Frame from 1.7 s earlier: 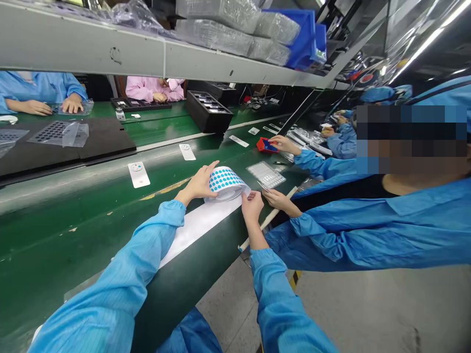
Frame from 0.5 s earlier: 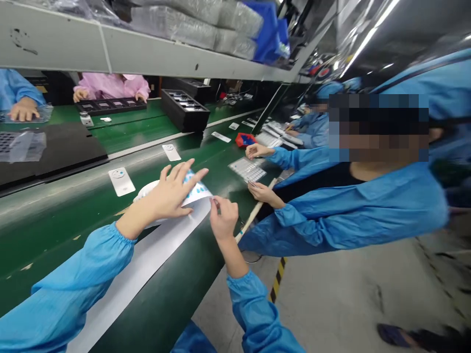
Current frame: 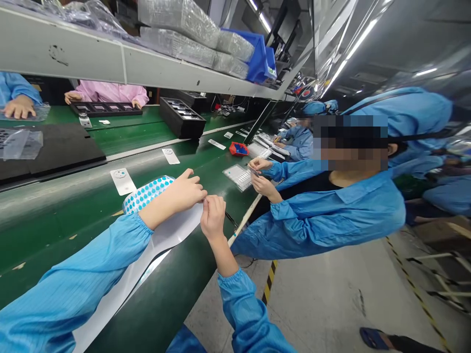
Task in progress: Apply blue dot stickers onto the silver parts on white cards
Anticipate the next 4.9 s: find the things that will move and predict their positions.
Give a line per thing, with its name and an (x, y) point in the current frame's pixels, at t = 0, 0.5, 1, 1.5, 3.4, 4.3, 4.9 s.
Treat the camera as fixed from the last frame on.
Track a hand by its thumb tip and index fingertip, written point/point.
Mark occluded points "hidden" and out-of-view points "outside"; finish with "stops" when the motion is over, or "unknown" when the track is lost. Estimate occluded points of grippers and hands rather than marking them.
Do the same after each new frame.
roll of blue dot stickers: (151, 196) (146, 199) (153, 207) (153, 207) (153, 207) (167, 202) (204, 190)
white backing paper strip: (144, 260) (147, 271) (162, 264) (204, 259) hidden hidden hidden
left hand: (200, 195)/(196, 201) (197, 189)/(196, 198) (191, 179)/(188, 172) (234, 251)/(231, 196) unknown
right hand: (207, 201)/(200, 205) (209, 194)/(202, 199) (214, 204)/(212, 214) (291, 220)/(283, 208) unknown

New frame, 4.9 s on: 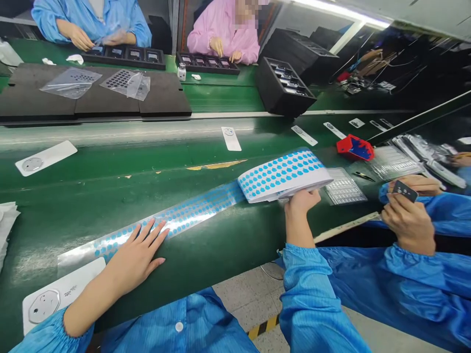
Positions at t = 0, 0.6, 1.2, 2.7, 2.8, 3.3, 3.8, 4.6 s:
roll of blue dot stickers: (284, 176) (272, 184) (272, 184) (278, 184) (281, 190) stops
black tweezers: (301, 226) (301, 226) (301, 226) hidden hidden hidden (218, 208) (190, 198)
white card with silver disc: (63, 294) (63, 294) (63, 294) (63, 294) (63, 294) (70, 281) (144, 279) (153, 273)
left hand: (161, 254)/(170, 231) (156, 251)/(167, 229) (156, 250)/(166, 228) (152, 251)/(160, 229) (128, 254)/(138, 230) (60, 284)/(54, 279) (128, 280)/(142, 266) (117, 191)/(111, 181)
right hand: (300, 184)/(299, 179) (296, 191)/(321, 186) (299, 192)/(289, 187) (319, 176)/(300, 180) (326, 184)/(302, 193) unknown

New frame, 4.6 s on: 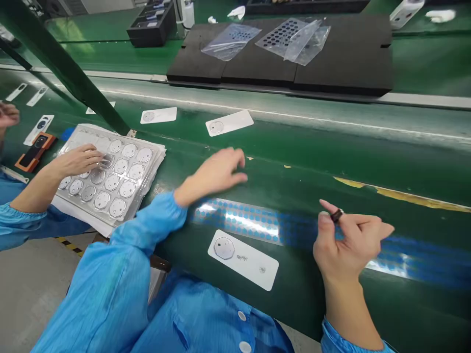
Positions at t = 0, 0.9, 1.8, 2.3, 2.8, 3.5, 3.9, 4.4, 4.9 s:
black tweezers: (336, 216) hidden (201, 204) (231, 198) (287, 223) (294, 224) stops
white card with silver disc: (243, 260) (248, 274) (243, 256) (243, 256) (248, 257) (255, 254) stops
left hand: (237, 163)/(235, 149) (244, 242)/(257, 252) (188, 216)/(191, 206) (196, 219)/(201, 211) (240, 255)/(251, 232) (243, 254)/(253, 229) (242, 254)/(252, 228) (244, 254)/(254, 229) (241, 251)/(255, 228)

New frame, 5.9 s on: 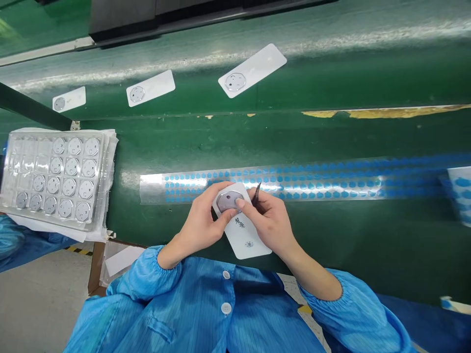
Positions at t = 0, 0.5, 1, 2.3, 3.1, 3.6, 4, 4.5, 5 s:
black tweezers: (256, 194) (256, 197) (426, 58) (170, 160) (234, 182) (240, 185) stops
white card with silver disc: (241, 222) (240, 212) (383, 57) (311, 78) (311, 78) (311, 78) hidden hidden hidden
white card with silver disc: (252, 71) (252, 71) (270, 57) (210, 232) (211, 229) (214, 226) stops
left hand: (240, 209)/(235, 188) (240, 190)/(222, 182) (246, 100)/(237, 74) (195, 224)/(183, 198) (206, 218)/(207, 209) (211, 215)/(212, 206) (211, 215)/(212, 206) (211, 215)/(212, 206) (214, 213)/(217, 194)
right hand: (234, 198)/(245, 212) (240, 200)/(242, 210) (361, 86)/(363, 99) (154, 168)/(167, 170) (221, 185)/(225, 193) (225, 190)/(226, 197) (224, 188)/(227, 196) (224, 189)/(226, 197) (226, 192)/(226, 198)

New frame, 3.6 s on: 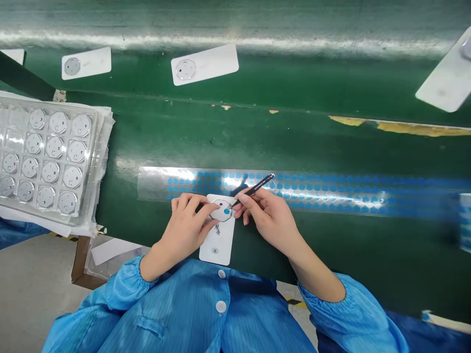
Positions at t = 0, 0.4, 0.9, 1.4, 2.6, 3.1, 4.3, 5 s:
black tweezers: (253, 189) (253, 188) (253, 189) (253, 192) (294, 205) (284, 200) (289, 203) (281, 211)
white card with silver disc: (218, 229) (218, 229) (219, 228) (219, 230) (219, 226) (222, 229) (226, 229) (224, 220)
left hand: (215, 218)/(217, 208) (216, 218)/(218, 208) (216, 218)/(217, 208) (219, 216)/(224, 196) (228, 210)/(224, 196) (232, 212)/(228, 199) (232, 212)/(226, 197) (230, 200)/(210, 187)
right hand: (237, 193)/(234, 200) (238, 192)/(236, 199) (237, 193)/(235, 200) (239, 196)/(235, 202) (268, 205)/(262, 204) (262, 201)/(257, 205) (264, 203)/(259, 205) (267, 211)/(259, 208)

